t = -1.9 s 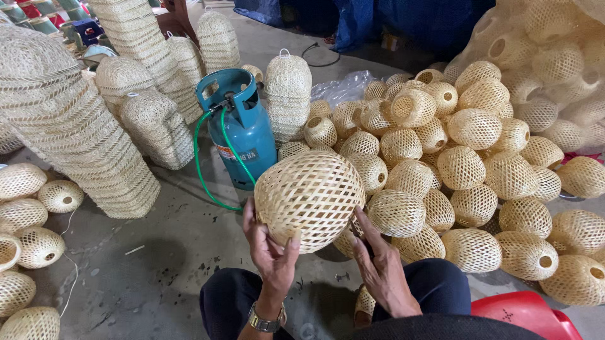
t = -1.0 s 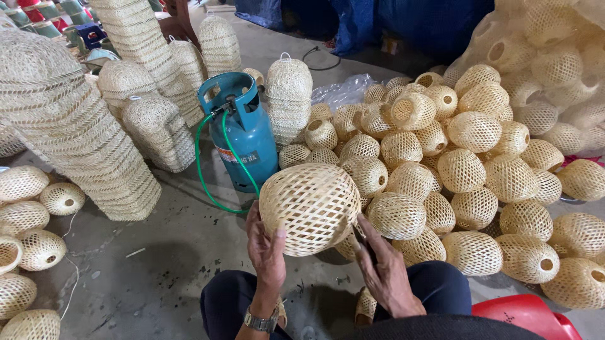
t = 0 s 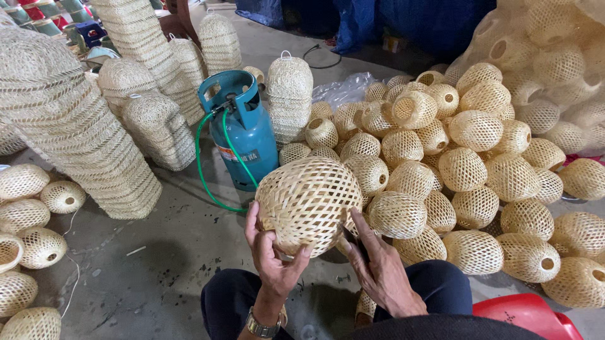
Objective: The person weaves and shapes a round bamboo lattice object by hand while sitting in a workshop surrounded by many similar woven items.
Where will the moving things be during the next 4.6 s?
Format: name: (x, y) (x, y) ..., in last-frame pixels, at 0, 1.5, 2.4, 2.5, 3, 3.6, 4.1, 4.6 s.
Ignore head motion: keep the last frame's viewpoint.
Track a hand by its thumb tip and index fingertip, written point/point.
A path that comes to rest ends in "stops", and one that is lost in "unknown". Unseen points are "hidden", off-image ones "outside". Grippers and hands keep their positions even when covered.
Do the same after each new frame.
knife with wooden handle: (357, 245) (351, 255) (348, 253) (348, 253) (346, 252) (344, 249) (394, 294) hidden
left hand: (307, 245)/(280, 236) (321, 246)/(289, 238) (323, 248)/(295, 239) (330, 248)/(301, 240) (330, 248)/(301, 239) (333, 249)/(304, 241) (333, 245)/(308, 241) (329, 242)/(298, 229)
right hand: (347, 246)/(356, 207) (345, 253)/(356, 211) (344, 253)/(340, 221) (342, 257)/(336, 227) (338, 255)/(349, 215) (337, 252)/(349, 212) (337, 244)/(337, 218) (388, 240)/(391, 217)

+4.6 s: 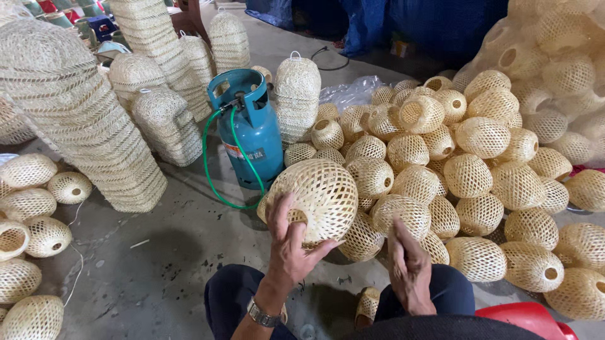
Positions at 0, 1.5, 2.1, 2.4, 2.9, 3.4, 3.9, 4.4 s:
woven bamboo lantern shade: (311, 204) (308, 202) (328, 212) (331, 215) (333, 212) (330, 217) (323, 212) (327, 216)
knife with wooden handle: hidden hidden (403, 287) (400, 274) (394, 281) (387, 276) (404, 294) (416, 265)
left hand: (335, 242)/(305, 228) (335, 246)/(303, 237) (303, 232)/(289, 201) (295, 231)/(276, 199) (290, 224)/(294, 203) (284, 217)/(294, 208) stops
right hand: (394, 243)/(397, 219) (354, 246)/(350, 217) (396, 225)/(390, 215) (390, 225)/(388, 218) (362, 254)/(371, 221) (385, 233)/(372, 220) (404, 234)/(388, 213) (372, 256)/(370, 225)

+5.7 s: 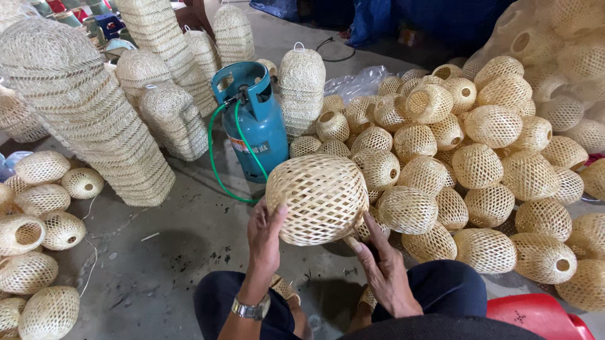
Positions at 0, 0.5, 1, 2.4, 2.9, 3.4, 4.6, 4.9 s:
woven bamboo lantern shade: (317, 199) (316, 202) (315, 202) (323, 204) (330, 209) (332, 211) (337, 217) (336, 220)
knife with wooden handle: (361, 250) (374, 247) hidden (383, 244) (396, 253) (385, 250) (393, 250) (390, 254)
left hand: (281, 210)/(283, 198) (298, 224)/(277, 207) (301, 223)/(276, 210) (284, 209)/(292, 208) (302, 210)/(297, 204) (306, 212)/(304, 205) (318, 224)/(302, 212) (321, 227)/(299, 209)
right hand: (355, 245)/(366, 214) (360, 232)/(364, 212) (355, 247)/(352, 225) (366, 236)/(368, 221) (353, 242)/(357, 227) (356, 248)/(363, 231) (342, 255)/(349, 229) (344, 257)/(348, 237)

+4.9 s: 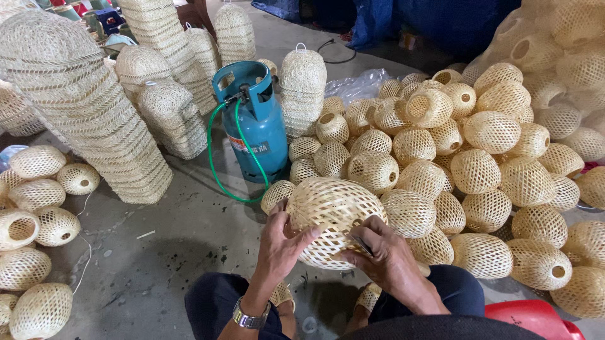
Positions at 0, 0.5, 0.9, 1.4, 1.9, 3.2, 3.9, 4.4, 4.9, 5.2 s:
woven bamboo lantern shade: (336, 222) (342, 213) (341, 211) (338, 208) (336, 206) (337, 204) (332, 206) (328, 213) (328, 219) (329, 220)
knife with wooden handle: (389, 257) (400, 269) (397, 269) (397, 268) (397, 263) (393, 269) (406, 242) (385, 239) (375, 243) (374, 242)
left hand: (321, 229)/(298, 211) (310, 230)/(293, 188) (314, 227)/(301, 192) (293, 216)/(303, 199) (298, 226)/(294, 193) (299, 221)/(293, 191) (308, 226)/(286, 186) (310, 223)/(289, 188) (313, 227)/(296, 195) (310, 229)/(298, 201)
right hand: (343, 259)/(347, 240) (386, 236)/(384, 222) (382, 237)/(379, 225) (371, 249)/(374, 224) (374, 238)/(378, 211) (364, 237)/(380, 208) (379, 228)/(381, 206) (370, 242)/(360, 223) (366, 248)/(356, 231) (363, 250)/(353, 233)

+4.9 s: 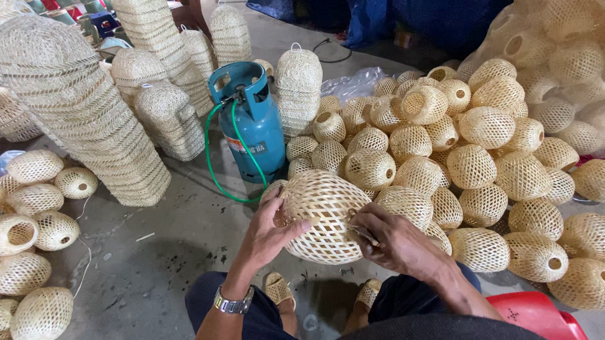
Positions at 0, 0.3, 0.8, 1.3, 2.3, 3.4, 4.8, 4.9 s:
woven bamboo lantern shade: (324, 216) (325, 217) (330, 208) (325, 215) (318, 205) (292, 197) (314, 199) (314, 200)
knife with wooden handle: (371, 239) (370, 238) (406, 257) (369, 245) hidden hidden (355, 249) (353, 247)
left hand: (309, 224)/(292, 193) (306, 226)/(294, 200) (305, 230)/(285, 182) (321, 239)/(295, 191) (299, 211)/(291, 208) (321, 228)/(293, 224) (287, 216)/(266, 191) (290, 218)/(269, 193)
right hand: (362, 244)/(352, 227) (359, 246)/(349, 229) (379, 221)/(390, 194) (353, 247)/(343, 224) (385, 235)/(369, 205) (338, 242)/(338, 214) (343, 251)/(353, 210) (341, 247)/(351, 207)

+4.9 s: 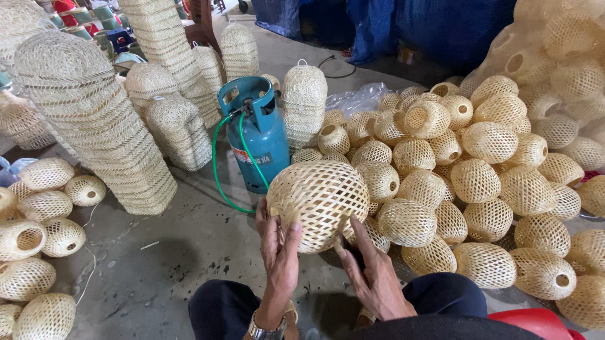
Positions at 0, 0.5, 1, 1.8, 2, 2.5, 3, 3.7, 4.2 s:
woven bamboo lantern shade: (318, 206) (324, 215) (318, 214) (317, 222) (314, 224) (317, 233) (314, 231) (330, 215) (340, 214)
knife with wooden handle: (355, 253) (400, 289) (355, 259) (361, 242) (356, 241) (361, 248) (357, 245) (411, 269) (396, 269)
left hand: (294, 223)/(274, 199) (288, 217)/(289, 215) (293, 220)/(280, 201) (314, 223)/(299, 223) (315, 220)/(303, 218) (314, 223)/(302, 225) (318, 224)/(302, 225) (301, 220)/(301, 205) (315, 229)/(300, 193)
right hand: (343, 252)/(353, 214) (350, 255)/(344, 228) (349, 263)/(350, 227) (347, 248)/(339, 226) (351, 249)/(340, 227) (352, 253)/(340, 234) (346, 251)/(341, 231) (388, 218)/(398, 205) (381, 232)/(382, 221)

